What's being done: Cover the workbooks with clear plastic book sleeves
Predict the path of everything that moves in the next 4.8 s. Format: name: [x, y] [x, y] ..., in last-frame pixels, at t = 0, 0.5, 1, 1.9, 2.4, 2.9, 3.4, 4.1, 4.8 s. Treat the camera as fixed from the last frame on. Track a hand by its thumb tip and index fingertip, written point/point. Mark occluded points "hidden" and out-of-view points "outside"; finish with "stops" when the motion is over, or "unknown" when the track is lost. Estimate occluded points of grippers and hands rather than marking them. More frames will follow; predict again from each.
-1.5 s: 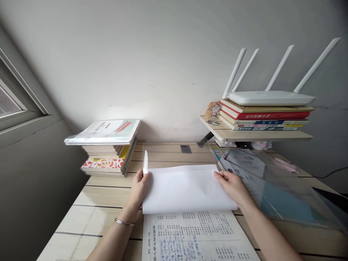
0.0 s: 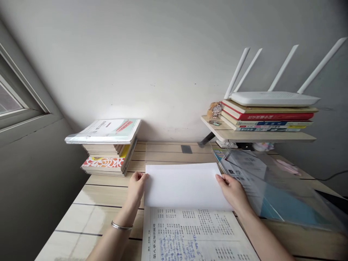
clear plastic book sleeve: [182, 162] [182, 162] [182, 162] [181, 169] [181, 170] [181, 170] [183, 172] [177, 169] [175, 167]
left hand: [147, 173]/[143, 178] [149, 173]/[145, 181] [149, 172]/[148, 179] [148, 176]/[147, 183] [148, 177]/[146, 183] [148, 176]/[145, 183] [147, 177]/[147, 178] [146, 190]/[144, 173] [143, 190]/[142, 173]
right hand: [215, 175]/[218, 184] [216, 175]/[219, 183] [218, 173]/[222, 182] [214, 176]/[218, 185] [213, 178]/[217, 186] [210, 178]/[211, 177] [154, 208]/[150, 190] [154, 205]/[148, 188] [196, 190]/[195, 178]

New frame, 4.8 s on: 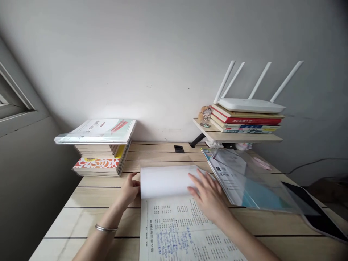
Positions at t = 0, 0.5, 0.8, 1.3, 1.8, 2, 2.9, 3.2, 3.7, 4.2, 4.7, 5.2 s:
open workbook with white inside cover: [178, 207] [181, 205] [180, 203] [180, 202] [181, 203] [180, 202] [181, 203] [181, 201] [183, 200] [179, 199] [180, 200] [182, 201]
clear plastic book sleeve: [170, 166] [166, 163] [167, 164] [166, 165] [167, 163] [166, 162] [167, 159] [167, 158] [169, 158] [172, 152] [175, 153] [174, 154]
left hand: [139, 189]/[137, 173] [181, 173]/[180, 172] unknown
right hand: [189, 187]/[188, 176] [200, 181]/[200, 177] [200, 179]/[199, 183] [203, 181]/[198, 177] [203, 182]/[197, 176] [204, 182]/[198, 176] [203, 172]/[202, 177] [204, 170]/[202, 171] [206, 171]/[202, 172] [207, 170]/[203, 174] [207, 173]/[205, 175] [162, 203]/[156, 190]

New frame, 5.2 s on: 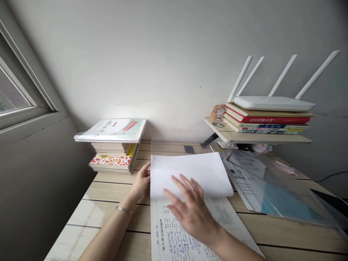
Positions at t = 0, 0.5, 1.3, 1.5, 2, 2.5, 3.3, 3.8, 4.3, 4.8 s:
clear plastic book sleeve: [185, 154] [185, 155] [185, 156] [184, 157] [184, 157] [185, 155] [187, 155] [185, 158] stops
left hand: [159, 177]/[156, 161] [157, 178]/[155, 162] [157, 179]/[157, 164] [158, 182]/[159, 167] [159, 181]/[161, 169] stops
right hand: [174, 201]/[168, 188] [157, 200]/[148, 192] [153, 188]/[153, 179] [155, 189]/[151, 180] [157, 189]/[155, 179] [156, 187]/[152, 178] [170, 148]/[164, 146] [161, 148]/[160, 151] [162, 161]/[162, 160] [160, 162]/[161, 161]

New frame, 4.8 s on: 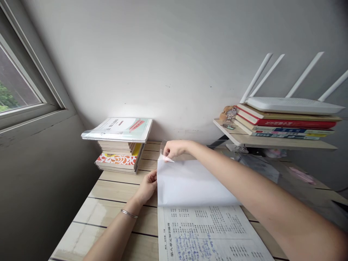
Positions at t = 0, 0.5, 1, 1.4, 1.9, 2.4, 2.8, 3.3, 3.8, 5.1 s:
open workbook with white inside cover: [200, 207] [200, 202] [200, 199] [200, 201] [200, 202] [199, 200] [201, 205] [201, 207] [199, 204] [195, 195]
left hand: [167, 181]/[168, 171] [167, 181]/[169, 172] [167, 182]/[170, 176] [166, 184]/[169, 180] [166, 184]/[169, 180] [186, 148]/[194, 148] [193, 154]/[199, 159] [200, 160]/[202, 159] [202, 160]/[204, 158] [198, 142]/[203, 140]
right hand: [167, 163]/[168, 162] [167, 155]/[167, 155] [169, 150]/[168, 151] [185, 157]/[186, 155] [200, 157]/[199, 156] [203, 154]/[201, 154] [223, 142]/[219, 143] [240, 176]/[234, 179] [240, 178]/[234, 181] [232, 188]/[228, 189]

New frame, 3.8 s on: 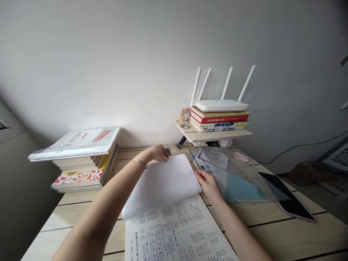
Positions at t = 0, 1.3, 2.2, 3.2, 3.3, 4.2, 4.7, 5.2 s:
open workbook with white inside cover: [165, 205] [162, 197] stops
left hand: [164, 162]/[167, 160] [161, 145]/[166, 143] [152, 151]/[149, 150] [147, 150]/[151, 149] [142, 154]/[146, 148] [132, 179]/[129, 181] [128, 242]/[123, 236] unknown
right hand: [194, 172]/[193, 175] [191, 182]/[190, 183] [190, 182]/[189, 182] [177, 162]/[178, 159] [175, 162]/[177, 160] stops

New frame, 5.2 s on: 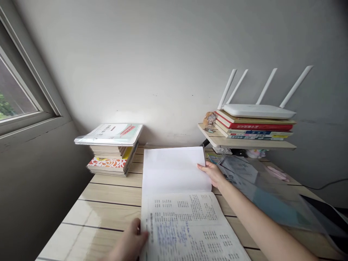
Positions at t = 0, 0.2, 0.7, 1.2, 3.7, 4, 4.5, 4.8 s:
open workbook with white inside cover: [178, 194] [177, 188] [180, 200] [182, 201] [175, 176] stops
clear plastic book sleeve: [175, 164] [186, 168] [212, 193] [214, 193] [180, 204] [180, 204] [176, 206] [176, 204]
right hand: [196, 166]/[198, 164] [204, 172]/[205, 169] [225, 220]/[227, 215] [227, 223]/[231, 220] unknown

